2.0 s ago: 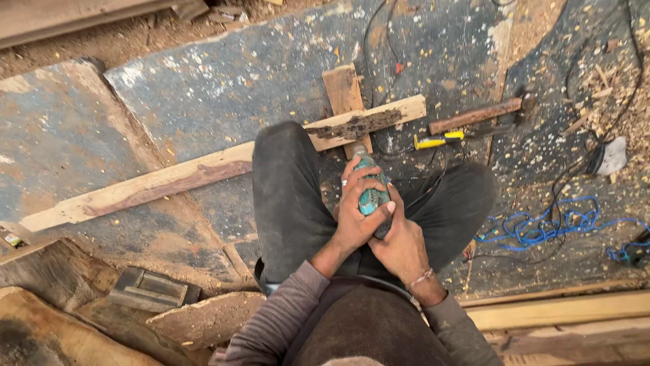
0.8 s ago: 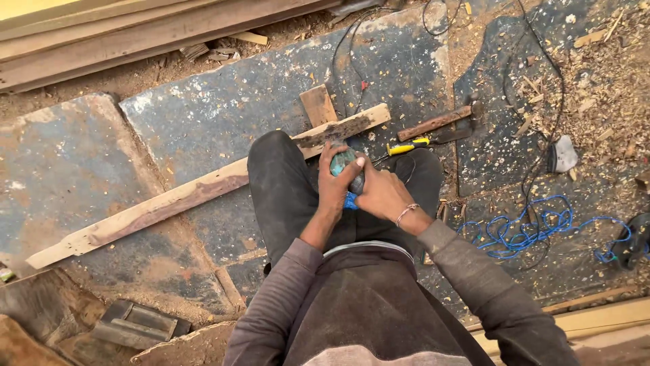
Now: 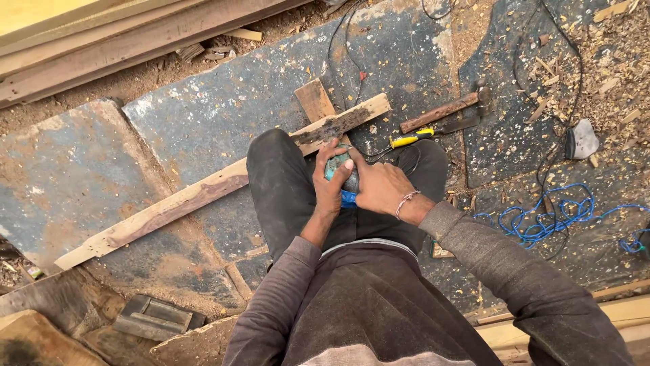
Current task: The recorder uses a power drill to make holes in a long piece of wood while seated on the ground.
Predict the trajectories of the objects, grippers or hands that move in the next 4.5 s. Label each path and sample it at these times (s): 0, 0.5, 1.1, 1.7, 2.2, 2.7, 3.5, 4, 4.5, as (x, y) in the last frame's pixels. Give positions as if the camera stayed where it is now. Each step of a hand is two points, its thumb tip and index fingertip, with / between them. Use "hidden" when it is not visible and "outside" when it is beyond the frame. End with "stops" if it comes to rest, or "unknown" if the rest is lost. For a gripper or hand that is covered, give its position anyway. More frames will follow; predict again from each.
teal power drill: (340, 170) (339, 165) (340, 164) (345, 159) (343, 156) (342, 154) stops
left hand: (349, 165)/(344, 151) (347, 163)/(343, 149) (345, 160)/(341, 147) (355, 164)/(343, 146) (356, 156)/(333, 142) (354, 150)/(337, 139) (352, 150)/(337, 139) (346, 143)/(335, 136) (343, 148)/(334, 137)
right hand: (361, 192)/(355, 145) (362, 187)/(354, 142) (360, 193)/(356, 143) (358, 197)/(359, 146) (352, 194)/(361, 146) (353, 190)/(362, 143) (351, 187)/(358, 140) (353, 181)/(352, 137) (358, 183)/(350, 137)

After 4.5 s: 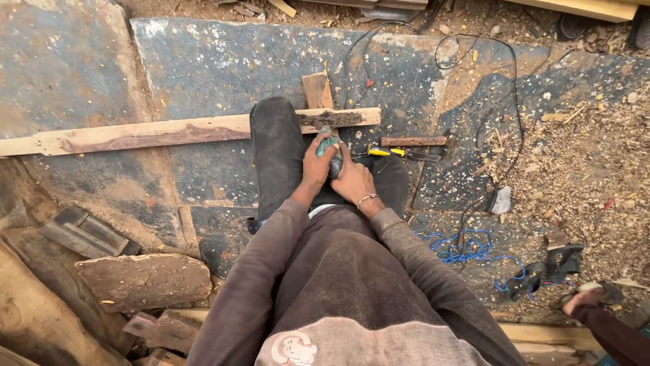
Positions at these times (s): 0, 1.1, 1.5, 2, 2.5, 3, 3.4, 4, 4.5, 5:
teal power drill: (329, 149) (333, 157) (334, 158) (331, 154) (334, 150) (335, 143) (333, 141) stops
left hand: (335, 147)/(329, 134) (336, 160)/(331, 148) (336, 159)/(330, 147) (334, 156)/(330, 144) (336, 149)/(332, 138) (336, 144)/(333, 134) (336, 143)/(333, 134) (334, 139)/(331, 129) stops
right hand: (337, 179)/(343, 141) (340, 197)/(349, 152) (341, 197)/(349, 151) (337, 193)/(348, 149) (339, 187)/(352, 144) (339, 182)/(352, 140) (340, 182)/(351, 140) (338, 177)/(349, 135) stops

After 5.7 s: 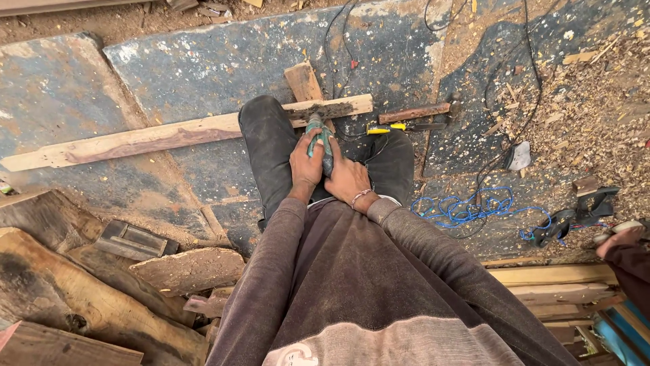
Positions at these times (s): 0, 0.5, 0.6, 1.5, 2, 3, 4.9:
teal power drill: (319, 139) (319, 137) (318, 138) (321, 164) (412, 201) (450, 168) (409, 196)
long pale plank with dark patch: (191, 132) (191, 132) (191, 132) (191, 132) (191, 132) (191, 132) (284, 130)
left hand: (320, 141)/(319, 130) (320, 137)/(318, 125) (320, 137)/(318, 125) (313, 141)/(315, 130) (385, 208)/(386, 169) (227, 194)/(226, 189) (199, 146)/(209, 129)
right hand: (331, 180)/(336, 134) (331, 174)/(334, 130) (331, 174)/(333, 131) (333, 178)/(331, 139) (424, 194)/(430, 177) (443, 173)/(431, 166) unknown

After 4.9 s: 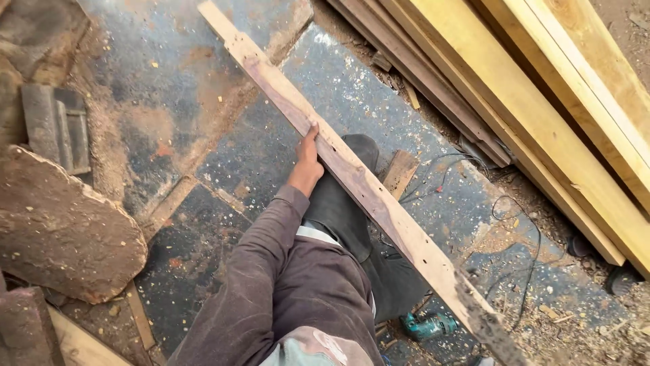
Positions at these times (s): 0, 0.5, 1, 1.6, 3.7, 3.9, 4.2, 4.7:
long pale plank with dark patch: (357, 181) (373, 147) (390, 120) (292, 37) stops
left hand: (314, 119)/(317, 123) (349, 97)/(357, 99) (349, 59)/(359, 67) (250, 127)/(257, 128) unknown

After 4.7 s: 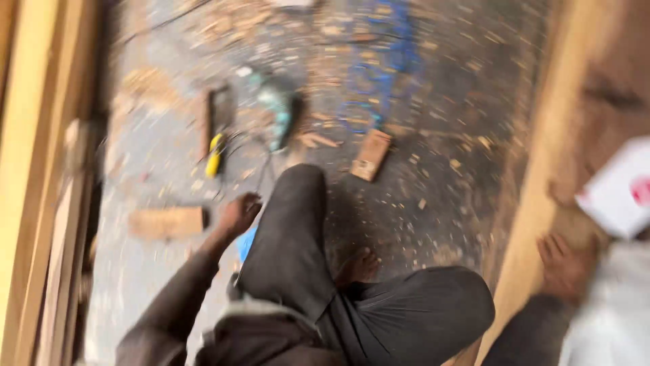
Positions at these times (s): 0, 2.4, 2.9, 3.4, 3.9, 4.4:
white box with pink logo: (622, 190) outside hidden hidden hidden hidden
right hand: (587, 250)/(583, 235) outside outside (492, 257)/(505, 257) (535, 211)/(571, 218) (485, 214)/(509, 222)

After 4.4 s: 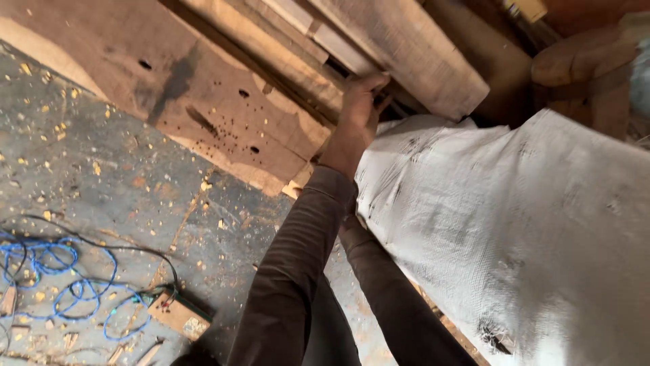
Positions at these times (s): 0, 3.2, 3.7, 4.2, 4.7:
long brown plank with slot: (315, 28) outside outside outside outside
right hand: (295, 193)/(315, 163) (161, 250)/(150, 219) outside outside outside

